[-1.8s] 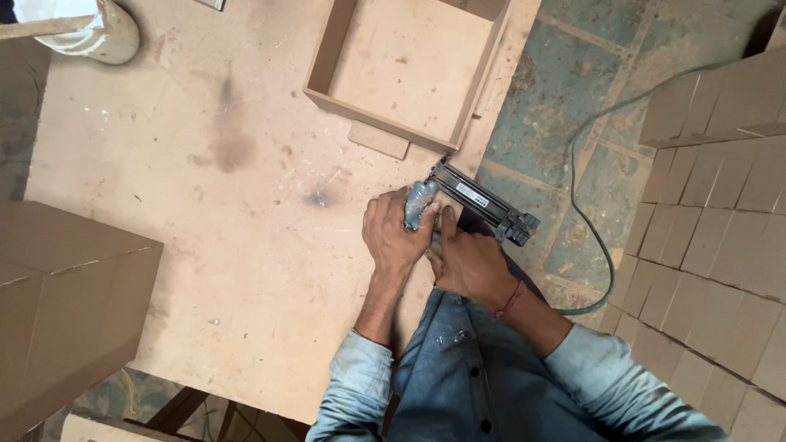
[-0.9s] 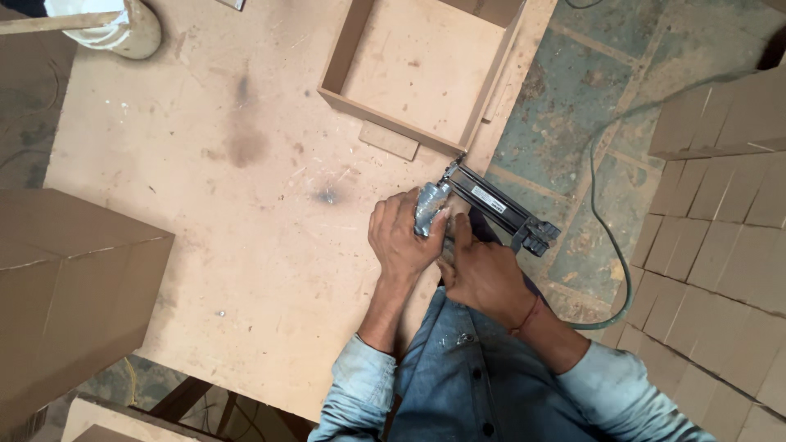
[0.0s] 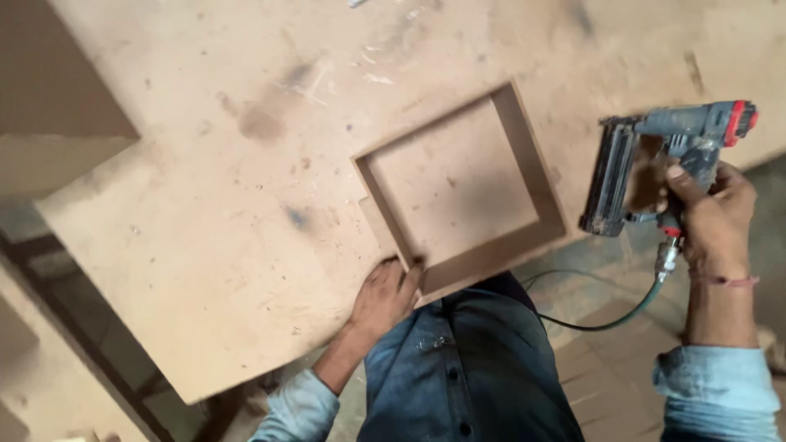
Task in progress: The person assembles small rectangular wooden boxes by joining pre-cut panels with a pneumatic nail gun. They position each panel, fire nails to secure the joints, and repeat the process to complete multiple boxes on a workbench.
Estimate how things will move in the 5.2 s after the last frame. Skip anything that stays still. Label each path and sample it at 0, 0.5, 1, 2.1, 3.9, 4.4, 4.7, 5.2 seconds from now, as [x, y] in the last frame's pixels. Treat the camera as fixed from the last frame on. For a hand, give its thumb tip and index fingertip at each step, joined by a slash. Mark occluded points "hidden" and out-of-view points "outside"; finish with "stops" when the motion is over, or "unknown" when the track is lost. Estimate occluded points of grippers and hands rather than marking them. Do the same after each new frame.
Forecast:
grey and red pneumatic nail gun: [669, 160] [612, 51] stops
assembled square wooden box frame: [461, 190] [426, 210] [378, 210] outside outside stops
plain rectangular wooden panel: hidden hidden hidden hidden outside outside [377, 188] [363, 226]
left hand: [413, 288]/[417, 265] [397, 313]/[392, 283] [318, 327]/[311, 323] outside unknown
right hand: [673, 170]/[677, 169] [518, 191]/[517, 169] [473, 228]/[441, 147] outside outside [479, 32]/outside [424, 239]/[408, 186] outside

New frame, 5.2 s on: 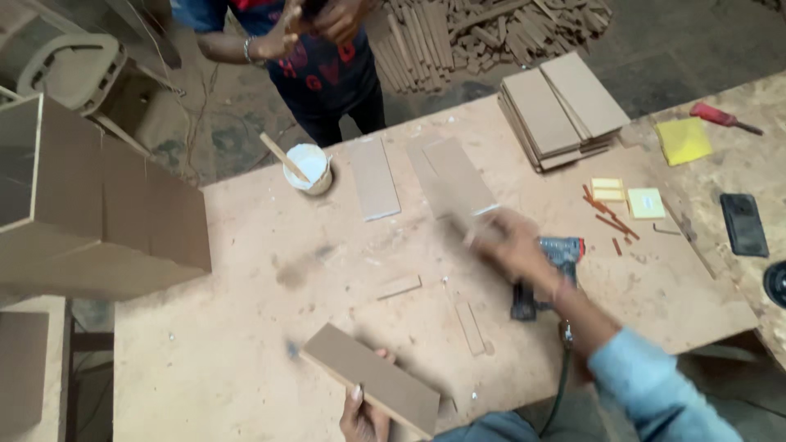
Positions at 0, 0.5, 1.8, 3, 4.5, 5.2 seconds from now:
plain rectangular wooden panel: [371, 378] [395, 370] [346, 360] [353, 339] [352, 362] [355, 362]
wooden panel with glued ends: [461, 176] [461, 176] [461, 176] [402, 241] [387, 290] [391, 287]
left hand: [358, 388]/[361, 353] [393, 375]/[380, 349] [353, 379]/[334, 354] [359, 352]/[341, 325] [350, 340]/[339, 305] [353, 343]/[343, 307]
right hand: [469, 240]/[479, 218] [436, 322]/[421, 281] [455, 251]/[468, 241] [423, 250]/[412, 236] [440, 329]/[469, 318] [461, 319]/[453, 278]

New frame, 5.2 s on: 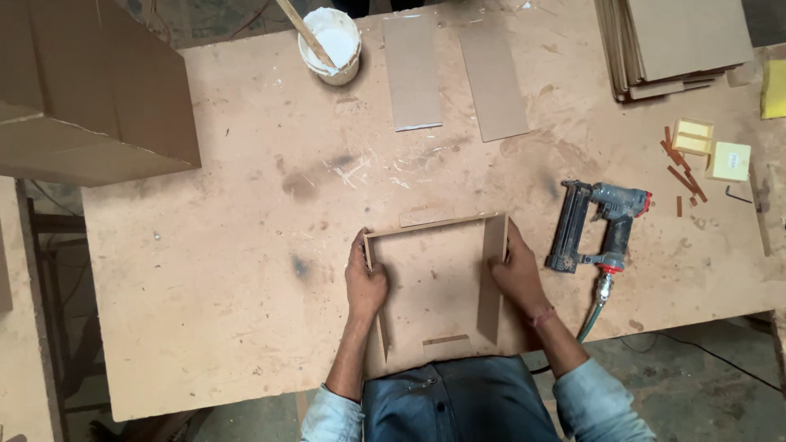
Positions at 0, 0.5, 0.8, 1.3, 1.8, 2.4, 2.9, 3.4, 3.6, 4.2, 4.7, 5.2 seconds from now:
plain rectangular wooden panel: [376, 295] [379, 293] [380, 291] [372, 295] [380, 285] [384, 255] [368, 252] [372, 255] [376, 258] [399, 272] [396, 294] [403, 295]
plain rectangular wooden panel: [493, 280] [498, 276] [497, 271] [494, 266] [494, 266] [494, 266] [494, 266] [494, 266] [494, 266] [535, 285] [549, 280] [554, 276]
wooden panel with glued ends: [432, 226] [432, 220] [433, 217] [432, 211] [432, 211] [432, 211] [432, 211] [432, 211] [432, 211] [465, 229] [489, 242] [498, 243]
wooden panel with glued ends: [494, 80] [494, 80] [494, 80] [494, 80] [557, 106] [472, 373] [434, 332] [433, 322] [439, 326] [496, 351] [463, 360] [469, 359]
left hand: [372, 269]/[364, 227] [375, 265]/[363, 226] [375, 266]/[366, 227] [367, 257]/[347, 233] [327, 260]/[314, 242] [374, 356]/[402, 306] [356, 349]/[376, 311] [363, 341]/[375, 313] [373, 335]/[380, 314] [464, 362]/[475, 326] [534, 344]/[529, 319] [536, 342]/[537, 303]
right hand: [495, 262]/[497, 216] [496, 250]/[488, 209] [497, 248]/[488, 209] [495, 184]/[509, 151] [568, 123]/[560, 112] [478, 383]/[474, 372] [435, 332]/[430, 329] [423, 320]/[421, 332] [424, 318]/[415, 335] [523, 336]/[522, 325] [531, 336]/[533, 333] [528, 326]/[526, 326]

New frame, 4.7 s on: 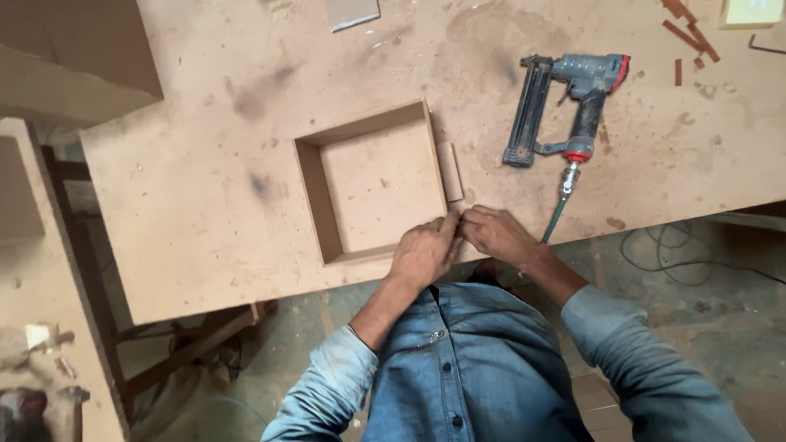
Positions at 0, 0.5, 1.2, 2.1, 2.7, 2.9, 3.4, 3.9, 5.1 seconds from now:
grey and red pneumatic nail gun: [567, 102] [567, 102] [567, 102] [526, 225] [514, 235] [513, 233] [515, 236] [517, 237] [519, 242]
plain rectangular wooden panel: [318, 200] [321, 200] [329, 203] [330, 197] [333, 196] [333, 196] [333, 197] [334, 196] [337, 188]
plain rectangular wooden panel: [436, 160] [441, 156] [447, 161] [452, 158] [453, 154] [453, 154] [449, 152] [450, 149] [450, 156]
wooden panel with glued ends: [362, 124] [369, 124] [376, 131] [380, 127] [381, 123] stops
wooden panel with glued ends: [368, 254] [370, 253] [377, 257] [381, 252] [382, 251] [383, 251] [381, 251] [381, 251] [404, 236]
left hand: [457, 241]/[453, 215] [459, 238]/[455, 196] [450, 246]/[454, 196] [450, 238]/[457, 189] [446, 243]/[459, 187] [447, 244]/[459, 188] [445, 251]/[458, 186] [446, 253]/[460, 185] [462, 258]/[449, 245]
right hand: [466, 236]/[468, 233] [465, 227]/[463, 226] [507, 214]/[500, 208] [540, 236]/[530, 227] [527, 247]/[518, 237] [527, 247]/[518, 237] [529, 250]/[522, 239] [532, 251]/[524, 240] [518, 274]/[513, 229]

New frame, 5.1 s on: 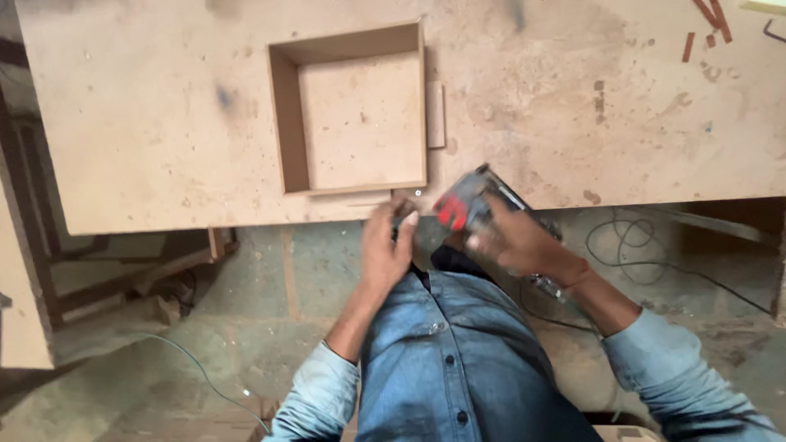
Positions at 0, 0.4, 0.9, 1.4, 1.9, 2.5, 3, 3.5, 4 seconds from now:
grey and red pneumatic nail gun: [481, 206] [463, 212] [458, 213] [459, 212] [452, 211] [516, 137] [491, 58] [477, 64] [474, 67]
plain rectangular wooden panel: [287, 119] [287, 119] [287, 119] [287, 119] [287, 119] [292, 118] [273, 118] [287, 96] [289, 91]
plain rectangular wooden panel: [422, 104] [422, 104] [422, 104] [422, 104] [422, 104] [435, 103] [412, 120] [426, 70] [424, 63]
wooden panel with glued ends: [349, 43] [349, 43] [349, 43] [349, 43] [349, 43] [359, 40] [333, 62] [343, 44] [344, 41]
wooden panel with glued ends: [356, 189] [356, 189] [356, 189] [356, 189] [356, 189] [343, 191] [326, 172] [345, 142] [347, 134]
left hand: [415, 213]/[405, 196] [441, 222]/[428, 215] [437, 222]/[426, 210] [434, 223]/[422, 205] [425, 218]/[399, 185] [426, 201]/[426, 175] [424, 35]/[395, 33] [416, 46]/[406, 46] [417, 50]/[405, 51]
right hand: [471, 241]/[478, 190] [457, 269]/[459, 218] [455, 268]/[458, 222] [454, 271]/[458, 215] [464, 267]/[464, 210] [529, 186]/[557, 130] [493, 77]/[494, 86] [481, 85]/[473, 86] [474, 93]/[470, 92]

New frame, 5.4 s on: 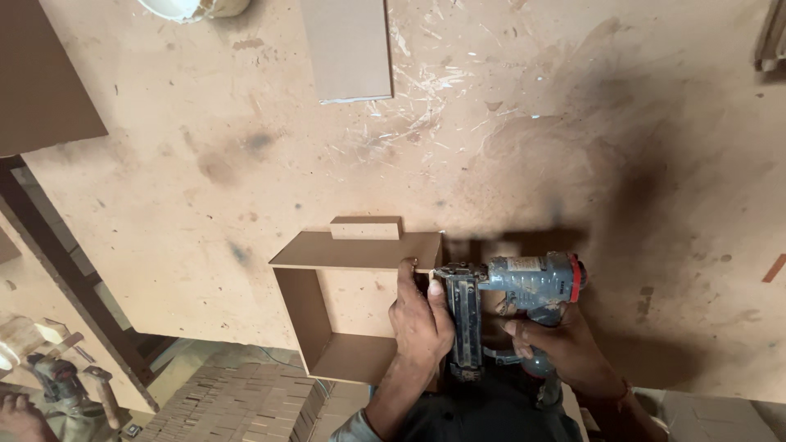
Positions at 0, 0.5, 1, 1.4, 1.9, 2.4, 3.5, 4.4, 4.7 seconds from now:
grey and red pneumatic nail gun: [510, 304] [529, 287] [481, 194] [461, 186] [483, 204] [504, 210] [545, 232] [317, 145] [306, 143]
plain rectangular wooden panel: [301, 317] [301, 321] [292, 315] [289, 311] [294, 312] [293, 316] [306, 295] [239, 223] [235, 212]
plain rectangular wooden panel: [437, 307] [436, 310] [419, 299] [417, 294] [420, 297] [417, 294] [383, 314] [299, 236] [294, 221]
wooden panel with glued ends: [356, 252] [355, 254] [352, 251] [350, 248] [353, 252] [350, 253] [358, 220] [271, 194] [262, 185]
wooden panel with glued ends: [356, 359] [354, 364] [336, 359] [331, 351] [335, 352] [332, 357] [320, 351] hidden hidden
left hand: [434, 282]/[410, 257] [438, 284]/[409, 259] [444, 289]/[384, 261] [448, 290]/[391, 260] [451, 293]/[392, 262] [449, 294]/[385, 261] [274, 229]/[280, 209] [281, 217]/[287, 208] [282, 213]/[291, 208]
right hand: [516, 328]/[511, 317] [533, 309]/[534, 284] [488, 198]/[495, 200] [465, 192]/[476, 189] [480, 214]/[484, 196] [510, 223]/[503, 173] [545, 246]/[573, 235] [312, 150]/[325, 140] [302, 150]/[312, 140]

